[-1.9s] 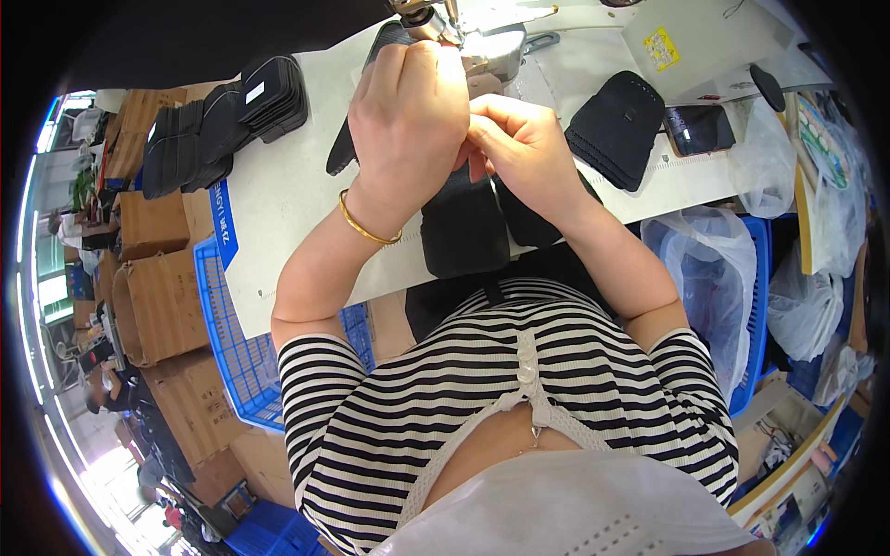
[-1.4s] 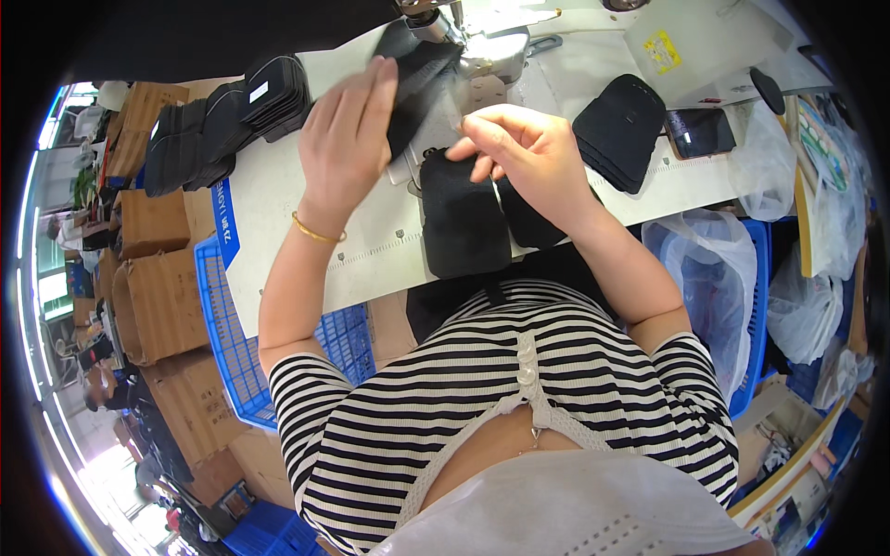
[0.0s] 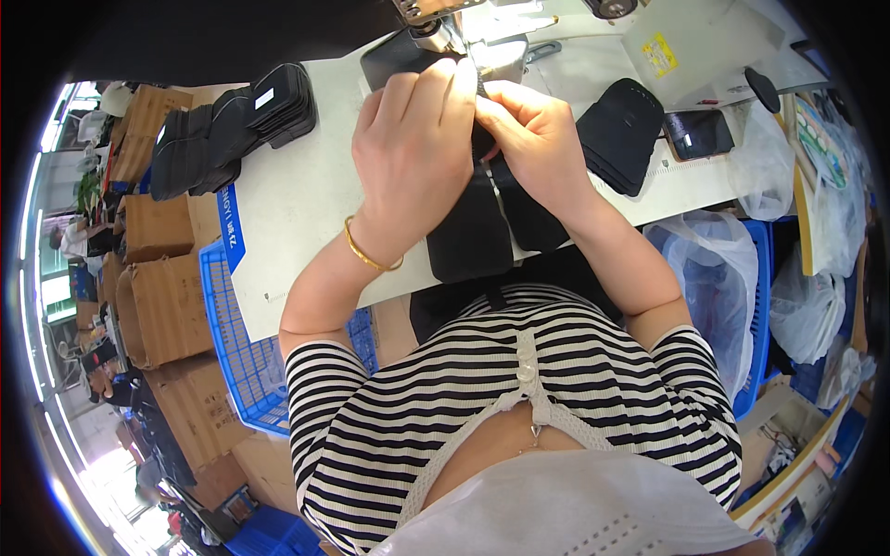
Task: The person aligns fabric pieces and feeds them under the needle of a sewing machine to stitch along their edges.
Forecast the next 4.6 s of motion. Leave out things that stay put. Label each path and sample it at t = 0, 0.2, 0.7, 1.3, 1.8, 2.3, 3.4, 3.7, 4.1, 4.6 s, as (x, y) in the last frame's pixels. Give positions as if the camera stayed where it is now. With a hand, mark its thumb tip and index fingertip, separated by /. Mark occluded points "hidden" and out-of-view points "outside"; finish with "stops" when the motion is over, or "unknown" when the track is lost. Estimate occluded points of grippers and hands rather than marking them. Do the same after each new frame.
black layered fabric piece: (412, 64) (426, 97) (384, 38) hidden hidden hidden hidden hidden hidden hidden
black rounded fabric piece: (470, 236) (470, 236) (470, 236) (463, 227) (466, 224) (448, 216) (423, 115) (421, 93) (428, 97) (411, 96)
black fabric piece with label: (531, 217) (531, 217) (531, 217) (523, 176) (520, 189) (475, 129) hidden hidden hidden hidden
left hand: (457, 109)/(459, 85) (425, 104)/(369, 66) (361, 40)/(352, 33) (467, 196)/(431, 159) (469, 205)/(459, 188) (439, 175)/(435, 147) (403, 57)/(402, 35) (371, 49)/(380, 40) (374, 45)/(384, 36) (457, 105)/(432, 67)
right hand: (477, 99)/(462, 110) (476, 101)/(458, 111) (546, 191)/(568, 162) (570, 164)/(583, 144) (539, 188)/(552, 166) (516, 158)/(505, 138) (496, 132)/(477, 140) (490, 107)/(471, 119) stops

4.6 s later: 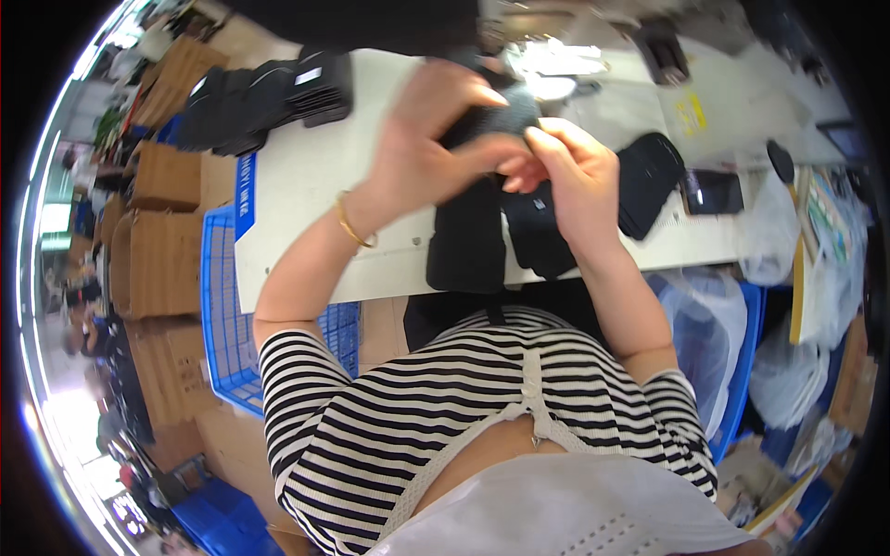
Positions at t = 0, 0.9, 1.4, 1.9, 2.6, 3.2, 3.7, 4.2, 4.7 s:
black rounded fabric piece: (487, 108) (479, 94) (476, 79) (460, 57) (462, 54) (456, 100) (428, 102) (461, 108) (467, 126)
left hand: (501, 124)/(488, 84) (490, 158)/(510, 131) (477, 142)/(504, 114) (479, 111)/(501, 86) (470, 93)/(487, 76) (448, 124)/(491, 98) (496, 149)/(515, 115) (491, 163)/(516, 130) (490, 184)/(521, 167)
right hand: (534, 132)/(516, 138) (524, 151)/(493, 146) (513, 137)/(484, 127) (496, 126)/(479, 95) (498, 139)/(487, 100) (481, 139)/(458, 134) (517, 152)/(488, 134) (536, 164)/(509, 155) (532, 179)/(518, 191)

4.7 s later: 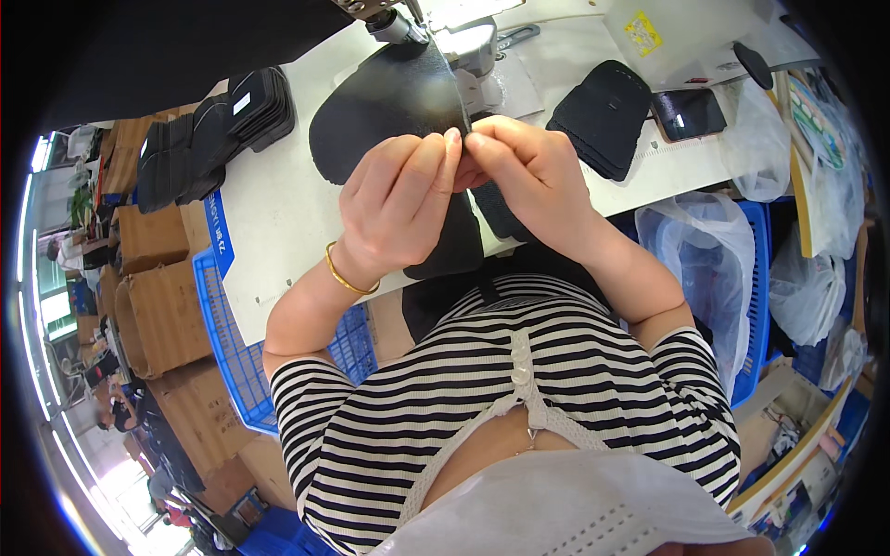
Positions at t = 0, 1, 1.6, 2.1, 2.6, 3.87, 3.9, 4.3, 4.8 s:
black rounded fabric piece: (389, 108) (351, 73) (310, 82) (345, 60) (362, 75) (401, 100) (394, 96) (355, 43) hidden
black rounded fabric piece: (452, 245) (452, 245) (452, 245) (452, 245) (452, 245) (452, 245) (452, 245) (452, 245) (430, 222)
black fabric piece with label: (501, 213) (501, 213) (501, 213) (501, 213) (501, 213) (501, 213) (501, 213) (501, 213) (499, 170)
left hand: (431, 161)/(453, 134) (410, 111)/(422, 82) (394, 75)/(409, 50) (392, 88)/(407, 53) (403, 114)/(423, 79) (370, 95)/(353, 75) (350, 90)/(326, 73) (318, 21)/(333, 21) (456, 213)/(407, 173)
right hand: (471, 143)/(462, 160) (453, 86)/(442, 113) (455, 95)/(435, 111) (450, 107)/(432, 123) (417, 124)/(432, 136) (446, 100)/(417, 102) (446, 99)/(417, 100) (489, 141)/(494, 113) (516, 174)/(532, 131)

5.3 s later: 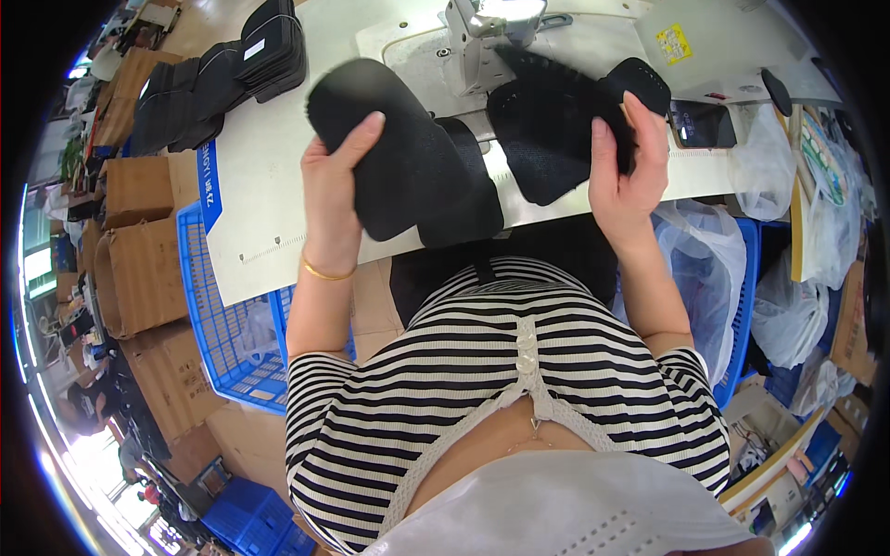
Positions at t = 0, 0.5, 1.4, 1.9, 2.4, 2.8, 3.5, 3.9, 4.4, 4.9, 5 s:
black rounded fabric piece: (385, 146) (429, 111) (442, 32) (431, 27) (484, 1) outside outside outside outside (443, 17) (456, 13)
black fabric piece with label: (570, 100) (504, 112) hidden hidden hidden hidden hidden hidden hidden hidden hidden
left hand: (398, 128)/(387, 108) (385, 92)/(375, 72) outside outside (462, 70)/(456, 37) (445, 82)/(467, 55) (437, 79)/(455, 46) (434, 51)/(456, 16) (445, 47)/(458, 13) (385, 29)/outside (394, 45)/(441, 14)
right hand: (580, 120)/(592, 88) (515, 156)/(514, 145) (506, 70)/(482, 77) (493, 54)/(470, 67) (487, 68)/(468, 62) (474, 81)/(441, 71) (464, 78)/(429, 59) (450, 62)/(422, 25) (449, 67)/(426, 27) (447, 77)/(432, 55) (444, 81)/(425, 72)

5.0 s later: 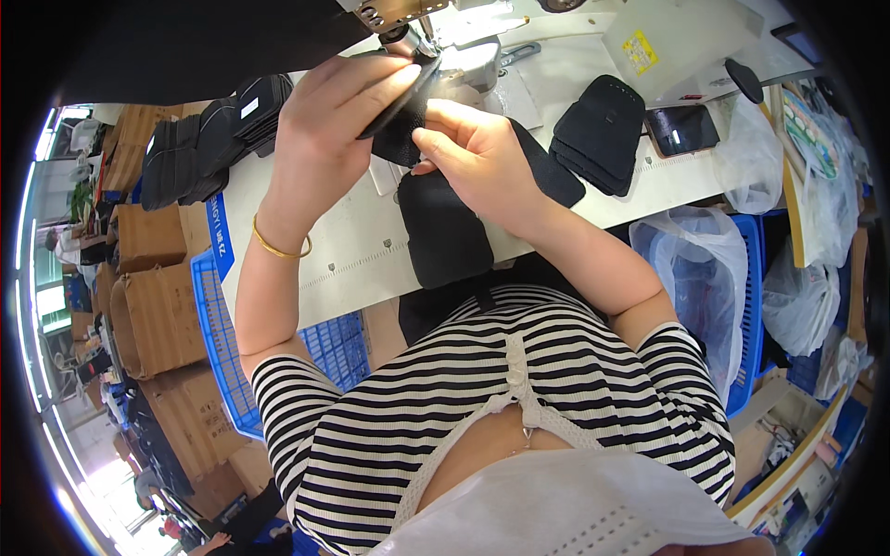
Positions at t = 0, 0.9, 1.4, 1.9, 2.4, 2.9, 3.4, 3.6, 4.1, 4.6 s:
black rounded fabric piece: (387, 104) (363, 110) (398, 117) (394, 108) (348, 82) (309, 93) (330, 83) (368, 83) (370, 84) (388, 98)
left hand: (369, 106)/(404, 73) (424, 134)/(437, 97) (434, 177)/(451, 144) (436, 161)/(448, 133) (411, 121)/(423, 92) (407, 95)/(415, 69) (397, 99)/(409, 64) (358, 103)/(376, 69) (398, 126)/(429, 88) (426, 153)/(440, 114)
right hand: (417, 134)/(401, 127) (463, 131)/(433, 119) (471, 151)/(453, 157) (473, 145)/(464, 165) (453, 97)/(446, 127) (455, 109)/(435, 122) (451, 121)/(434, 134) (442, 119)/(426, 128) (420, 126)/(421, 148) (451, 130)/(444, 142)

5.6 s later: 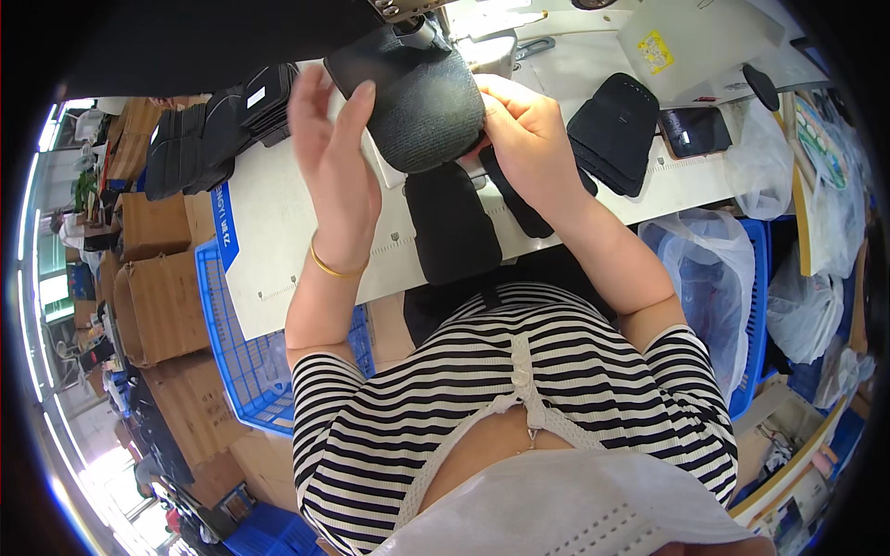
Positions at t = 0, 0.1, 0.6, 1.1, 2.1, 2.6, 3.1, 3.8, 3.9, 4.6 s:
black rounded fabric piece: (453, 225) (453, 225) (453, 225) (461, 219) (446, 199) (449, 203) (448, 211) (440, 230) (446, 229) (465, 223)
black fabric piece with label: (521, 202) (521, 202) (521, 202) (510, 176) (471, 244) (459, 234) (464, 243) hidden hidden hidden
left hand: (367, 84)/(331, 59) (388, 76)/(379, 57) (399, 81)/(364, 70) (469, 207)/(424, 163) (405, 164)/(398, 143) (413, 174)/(405, 155) (415, 180)/(409, 160) (456, 179)/(442, 167) (461, 177)/(444, 164) (434, 184)/(424, 166)
right hand: (471, 96)/(440, 98) (482, 92)/(450, 95) (532, 181)/(546, 143) (532, 163)/(535, 119) (585, 360)/(565, 345) (659, 405)/(634, 381) (651, 417)/(617, 392) (627, 440)/(573, 389) (624, 444)/(579, 388) (631, 432)/(587, 397)

